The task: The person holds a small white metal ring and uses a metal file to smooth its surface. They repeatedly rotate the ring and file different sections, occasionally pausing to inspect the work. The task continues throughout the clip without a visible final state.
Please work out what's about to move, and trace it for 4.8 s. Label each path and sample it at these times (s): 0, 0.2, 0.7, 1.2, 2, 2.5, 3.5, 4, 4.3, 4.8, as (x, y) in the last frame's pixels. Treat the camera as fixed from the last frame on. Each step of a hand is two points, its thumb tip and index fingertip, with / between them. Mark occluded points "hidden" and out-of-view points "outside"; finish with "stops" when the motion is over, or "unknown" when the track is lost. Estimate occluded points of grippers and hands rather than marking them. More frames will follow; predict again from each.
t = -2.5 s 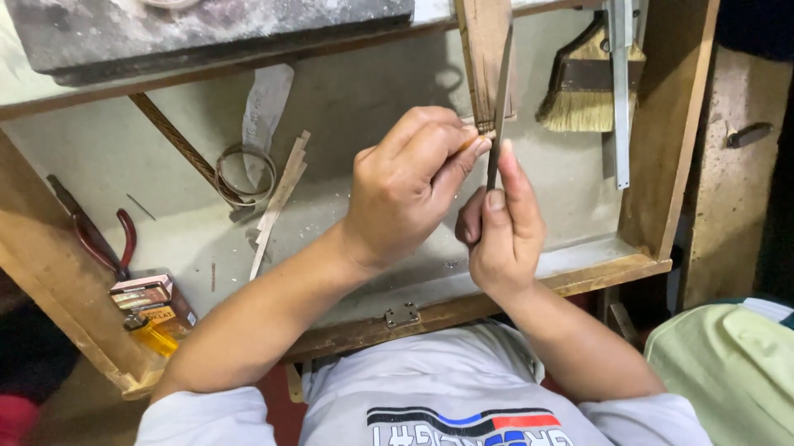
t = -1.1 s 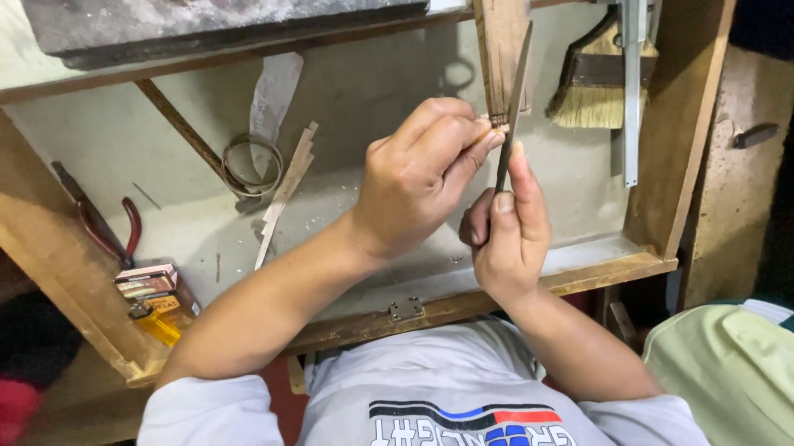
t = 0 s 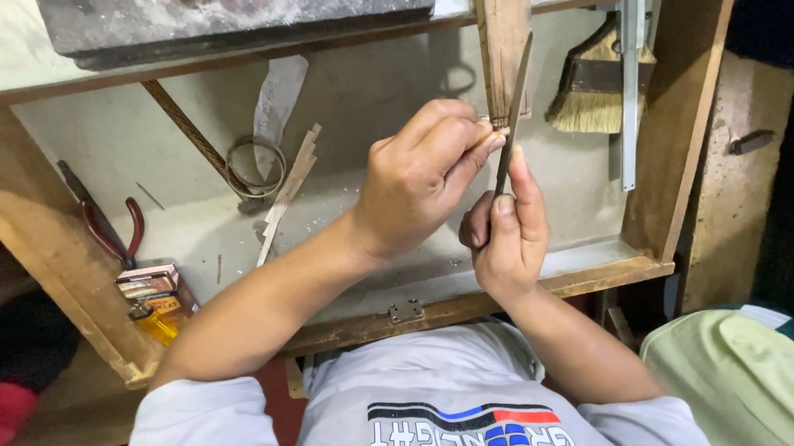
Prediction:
white metal ring: (500, 126) (501, 131) (508, 140) (514, 232) (501, 252) (476, 133) (490, 193) (501, 207) (509, 220) (520, 227)
long metal file: (515, 114) (515, 116) (557, 191) (615, 180) (608, 150) (538, 136) (584, 96) (592, 142) (596, 174) (615, 213)
left hand: (492, 137)/(479, 143) (492, 138)/(480, 142) (490, 151)/(482, 151) (502, 217)/(509, 227) (514, 243)/(511, 216) (486, 139)/(462, 135) (504, 169)/(483, 155) (487, 196)/(505, 179) (505, 227)/(515, 210) (508, 245)/(529, 223)
right hand: (504, 200)/(520, 154) (503, 201)/(519, 155) (538, 253)/(560, 211) (565, 260)/(559, 216) (541, 254)/(535, 235) (552, 219)/(565, 179) (568, 198)/(562, 162) (537, 226)/(532, 216) (531, 237)/(536, 223) (542, 245)/(540, 227)

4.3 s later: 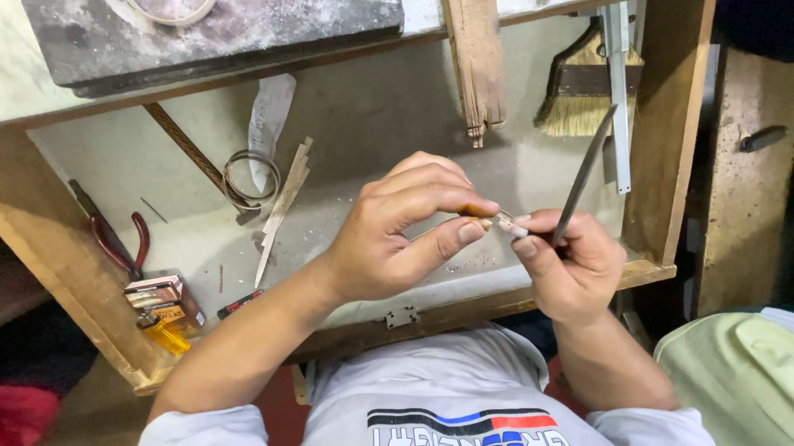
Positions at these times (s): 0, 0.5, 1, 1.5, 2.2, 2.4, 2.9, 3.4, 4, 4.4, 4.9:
white metal ring: (494, 223) (503, 230) (478, 153) (479, 135) stops
long metal file: (584, 175) (603, 214) (545, 70) (491, 118) (496, 114) (490, 126) (494, 102) (499, 108) (498, 109) (495, 113) (497, 103)
left hand: (481, 230)/(492, 213) (482, 249)/(504, 226) (459, 154)/(459, 144) (471, 145)/(461, 139) (471, 144)/(459, 142) stops
right hand: (521, 239)/(526, 225) (531, 247)/(530, 228) (507, 146)/(510, 162) (496, 202)/(510, 153) (492, 198)/(507, 153) (491, 207)/(504, 162) (492, 201)/(505, 154) (493, 202)/(506, 156) (497, 203)/(508, 156) (496, 208)/(506, 160) (497, 200)/(509, 152)

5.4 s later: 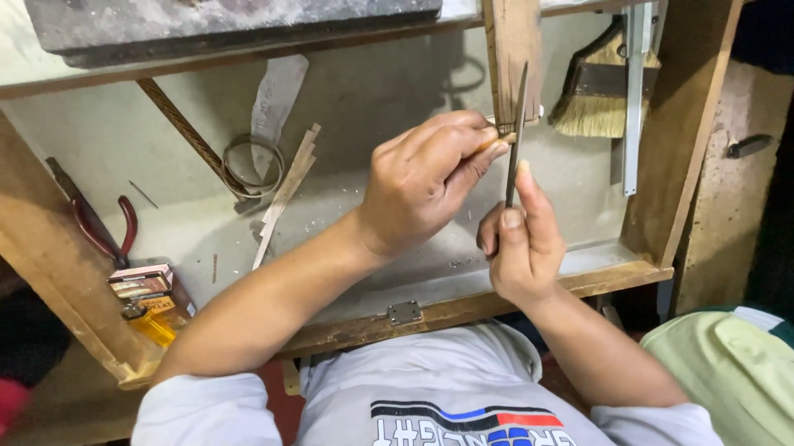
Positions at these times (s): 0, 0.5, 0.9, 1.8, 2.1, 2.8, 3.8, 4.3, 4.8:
white metal ring: (510, 130) (510, 131) (516, 145) (556, 243) (543, 246) (539, 274) (543, 278) (543, 278) (537, 272)
long metal file: (517, 134) (520, 112) (621, 170) (691, 133) (573, 194) (580, 252) (590, 272) (593, 276) (575, 248)
left hand: (503, 146)/(489, 141) (501, 145)/(489, 139) (495, 160)/(487, 157) (516, 217)/(513, 218) (530, 263)/(532, 242) (528, 295)/(542, 285) (534, 302)/(547, 291) (536, 303)/(549, 294) (530, 294)/(541, 283)
right hand: (512, 210)/(528, 165) (514, 209)/(530, 162) (578, 247)/(605, 202) (629, 263)/(599, 208) (557, 256)/(567, 239) (579, 293)/(561, 263) (579, 298)/(560, 273) (579, 300)/(562, 276) (567, 288)/(552, 264)

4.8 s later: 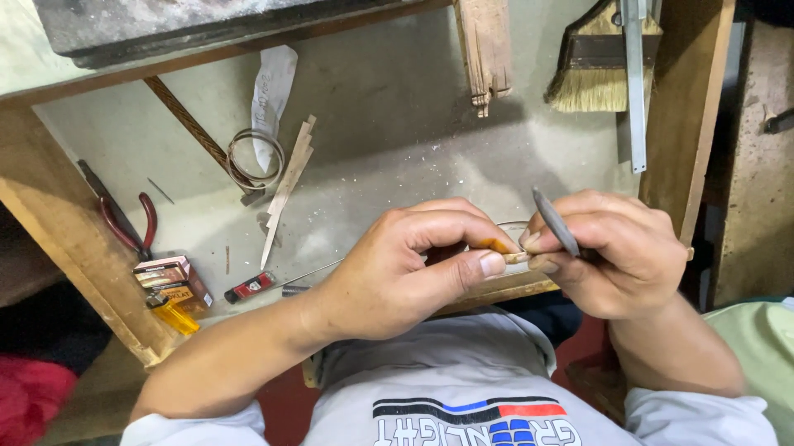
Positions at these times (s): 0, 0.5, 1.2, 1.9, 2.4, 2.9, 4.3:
white metal ring: (514, 245) (489, 217) (518, 254) (513, 257) (511, 255) (502, 259) (496, 251)
long metal file: (556, 222) (571, 99) (599, 111) (576, 113) (579, 109) (555, 116) (585, 198)
left hand: (498, 262)/(515, 255) (477, 207)/(501, 212) (495, 235)/(507, 263) (493, 248)/(513, 248) (494, 244)/(506, 241) (491, 242)/(501, 251) (476, 269)/(489, 266)
right hand: (547, 261)/(535, 241) (558, 199)/(539, 165) (550, 217)/(528, 204) (543, 226)/(519, 215) (537, 222)/(516, 217) (529, 229)/(509, 221) (517, 264)/(526, 253)

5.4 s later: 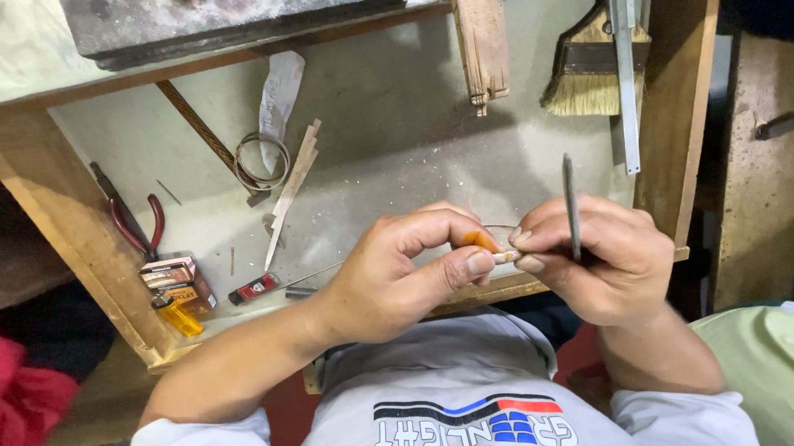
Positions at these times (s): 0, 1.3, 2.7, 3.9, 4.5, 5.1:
white metal ring: (501, 245) (501, 254) (494, 237) (494, 252) (485, 149) (484, 104)
long metal file: (572, 207) (550, 264) (529, 116) (523, 144) (572, 56) (498, 118)
left hand: (486, 260)/(494, 263) (491, 285)/(490, 275) (488, 222)/(504, 233) (485, 233)/(501, 249) (463, 136)/(464, 125) (472, 119)/(471, 113)
right hand: (520, 256)/(525, 246) (533, 262)/(531, 256) (510, 212)/(497, 191) (516, 229)/(497, 208) (517, 145)/(526, 142) (500, 191)/(513, 143)

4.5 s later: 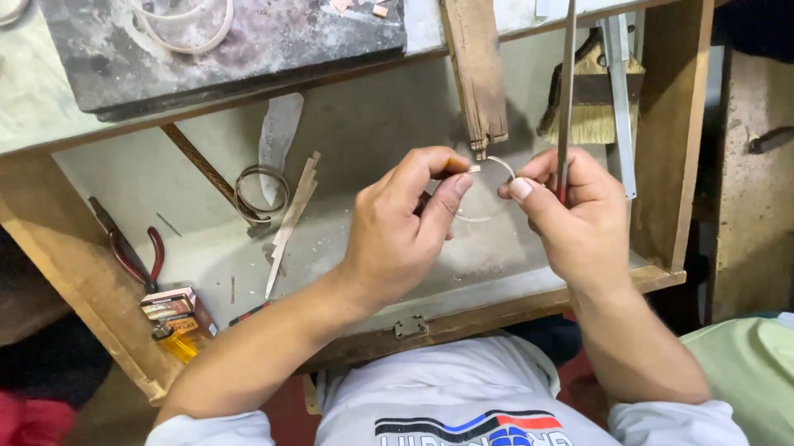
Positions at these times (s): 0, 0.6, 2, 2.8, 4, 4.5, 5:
white metal ring: (484, 188) (482, 149) (478, 143) (476, 146) (479, 148) (508, 212) (489, 253)
long metal file: (567, 97) (495, 154) (500, 142) (497, 157) (500, 159) (643, 185) (576, 141)
left hand: (462, 180)/(463, 168) (470, 163)/(470, 158) (473, 160)/(463, 156) (469, 162)/(463, 158) (472, 162)/(463, 158) (473, 198)/(478, 192) (511, 257)/(517, 259)
right hand: (515, 181)/(524, 178) (499, 226)/(511, 179) (495, 219)/(508, 175) (497, 226)/(509, 182) (497, 228)/(509, 185) (589, 253)/(597, 206) (545, 236)/(520, 207)

